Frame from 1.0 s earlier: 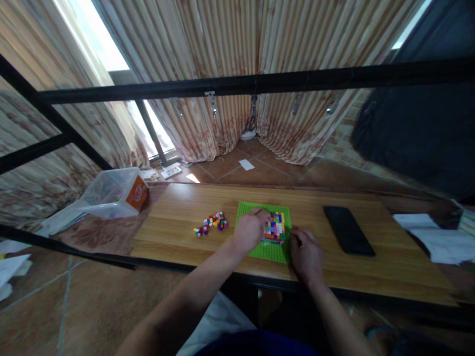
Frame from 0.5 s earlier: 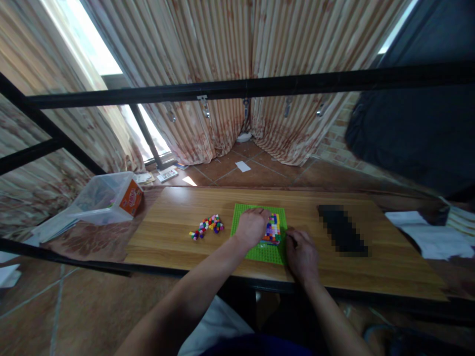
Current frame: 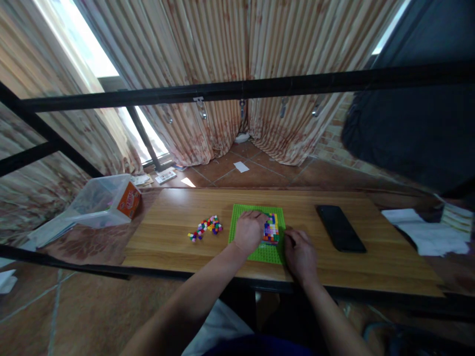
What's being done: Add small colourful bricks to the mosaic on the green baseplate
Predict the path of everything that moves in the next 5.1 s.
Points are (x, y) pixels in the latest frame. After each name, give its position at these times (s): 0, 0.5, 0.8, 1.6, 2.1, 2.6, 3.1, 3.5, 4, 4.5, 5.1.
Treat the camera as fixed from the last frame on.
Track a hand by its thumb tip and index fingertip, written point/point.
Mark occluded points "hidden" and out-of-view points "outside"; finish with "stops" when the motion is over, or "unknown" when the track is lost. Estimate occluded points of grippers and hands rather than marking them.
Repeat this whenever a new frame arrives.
left hand: (265, 221)/(268, 222) (265, 221)/(265, 222) (265, 224)/(266, 223) (231, 233)/(234, 227) (214, 228)/(215, 222) (220, 227)/(223, 228) (264, 222)/(267, 223) (265, 222)/(266, 225) (266, 223)/(267, 223) (265, 223)/(267, 224) (264, 223)/(263, 226)

